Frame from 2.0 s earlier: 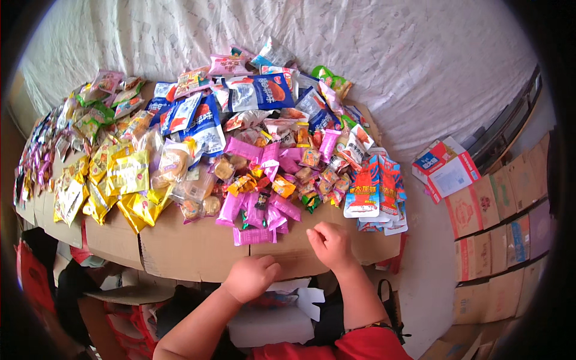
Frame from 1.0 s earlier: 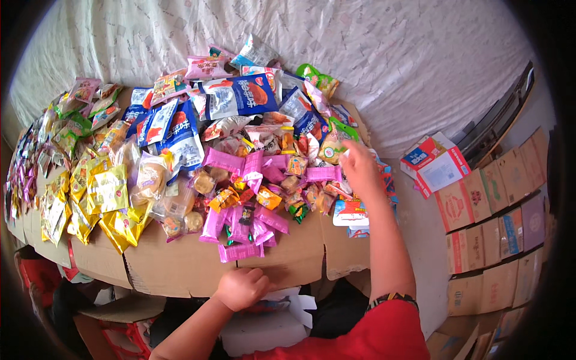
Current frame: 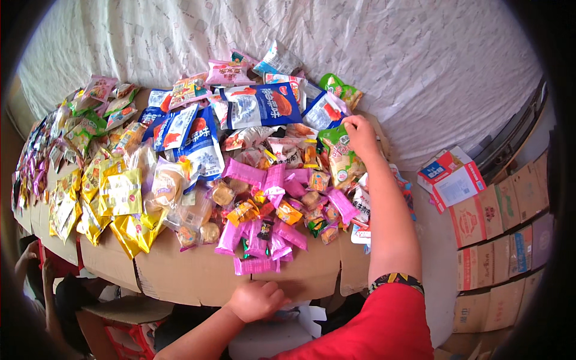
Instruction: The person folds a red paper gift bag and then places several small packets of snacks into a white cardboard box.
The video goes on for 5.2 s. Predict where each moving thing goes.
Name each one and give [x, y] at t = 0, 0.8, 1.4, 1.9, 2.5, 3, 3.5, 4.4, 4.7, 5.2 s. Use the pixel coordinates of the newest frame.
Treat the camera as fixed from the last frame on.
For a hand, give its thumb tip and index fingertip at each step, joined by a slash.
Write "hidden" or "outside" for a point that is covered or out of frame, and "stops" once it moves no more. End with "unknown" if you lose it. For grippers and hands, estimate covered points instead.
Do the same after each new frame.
green snack packet: [342, 155] [293, 346] [281, 339] [270, 326] [281, 324] stops
dark blue snack packet: [326, 111] [271, 341] [253, 333] stops
white, red and light blue snack packet: [286, 85] [286, 85] [286, 85] [286, 85] [286, 85] [286, 85] [286, 85] [286, 85] [302, 77] [299, 285]
left hand: [286, 300]/[271, 300] [203, 266]/[212, 283] [211, 264]/[219, 282] [218, 265]/[225, 281] [220, 264]/[228, 281] [221, 261]/[229, 279] [223, 261]/[229, 277] [235, 248]/[224, 269] [235, 254]/[225, 274] [224, 263]/[213, 284]
right hand: [346, 124]/[344, 123] [312, 331]/[307, 330] [311, 328]/[308, 326] [284, 329]/[280, 325] [298, 316]/[298, 314] [270, 326]/[264, 321] [254, 345]/[240, 337] [317, 110]/[317, 105] [321, 99]/[319, 91] [345, 279]/[347, 276]

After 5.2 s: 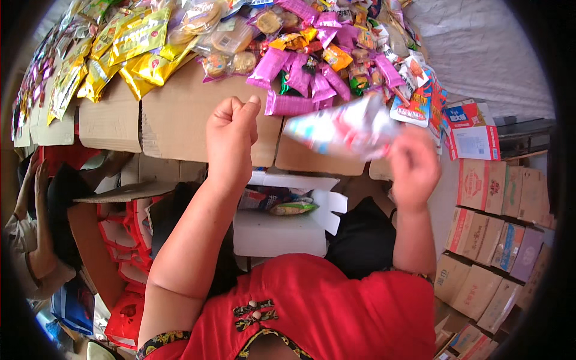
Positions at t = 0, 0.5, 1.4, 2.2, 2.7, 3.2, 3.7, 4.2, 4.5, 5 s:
white, red and light blue snack packet: [347, 129] [258, 213] [266, 204] [267, 205] [264, 204] [261, 209] stops
red and white cardboard gift box: [283, 211] [283, 211] [283, 211] [283, 211] [283, 211] [283, 211] [280, 209] [272, 198] [273, 201] [275, 209]
left hand: [254, 98]/[235, 125] [249, 103]/[230, 130] [258, 103]/[240, 127] [263, 103]/[245, 126] [265, 107]/[248, 129] [250, 109]/[230, 133] [264, 179]/[247, 178] [236, 189]/[239, 183] [232, 188]/[226, 178] [222, 180]/[221, 173]
right hand: [392, 142]/[395, 137] [299, 241]/[292, 234] [296, 211]/[287, 199] [296, 213]/[286, 208] [295, 213]/[278, 201] [314, 204]/[310, 201] [339, 207]/[343, 201] [306, 197]/[310, 185] [317, 184]/[324, 171] [326, 183]/[321, 181]

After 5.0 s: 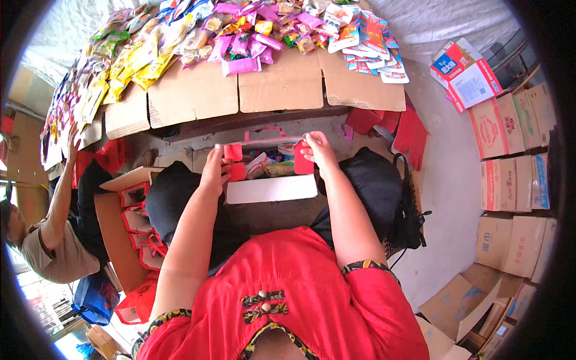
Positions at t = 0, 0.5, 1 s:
left hand: [217, 146]/[220, 146] [234, 161]/[230, 150] [232, 162]/[229, 151]
right hand: [308, 132]/[306, 136] [303, 154]/[305, 147] [288, 189]/[288, 184]

